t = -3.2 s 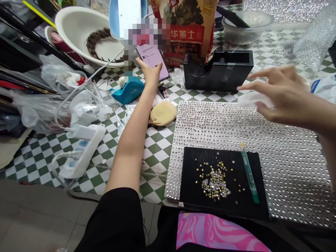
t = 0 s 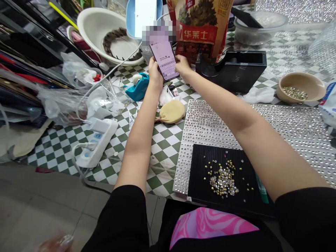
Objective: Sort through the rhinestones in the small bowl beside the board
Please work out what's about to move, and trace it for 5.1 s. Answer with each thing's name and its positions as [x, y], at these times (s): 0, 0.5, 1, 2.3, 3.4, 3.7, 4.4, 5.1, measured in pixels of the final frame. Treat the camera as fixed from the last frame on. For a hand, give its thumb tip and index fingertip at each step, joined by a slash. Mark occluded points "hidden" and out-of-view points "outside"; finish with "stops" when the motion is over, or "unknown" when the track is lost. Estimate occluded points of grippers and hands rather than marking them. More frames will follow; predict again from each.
left hand: [161, 62]/[158, 55] [169, 63]/[161, 56] [170, 69]/[163, 61] [169, 65]/[164, 61] [170, 62]/[163, 61] [168, 66]/[162, 61] stops
right hand: [164, 54]/[166, 57] [163, 53]/[174, 61] [166, 62]/[171, 60] [170, 68]/[171, 62] [168, 66]/[173, 62] [166, 65]/[172, 62] [166, 65]/[172, 61] [168, 63]/[171, 61]

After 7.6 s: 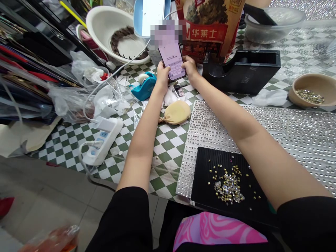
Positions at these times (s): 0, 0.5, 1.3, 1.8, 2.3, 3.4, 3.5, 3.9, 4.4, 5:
left hand: [175, 64]/[169, 60] [172, 71]/[169, 60] [174, 70]/[170, 62] [175, 62]/[170, 62] [175, 68]/[170, 61] [172, 59]/[170, 61] [166, 59]/[169, 61] [175, 64]/[170, 61] [174, 76]/[167, 62] [172, 76]/[168, 62]
right hand: [172, 57]/[184, 61] [173, 65]/[179, 61] [173, 66]/[180, 61] [174, 66]/[180, 62] [176, 70]/[179, 62] [174, 62]/[182, 63] unknown

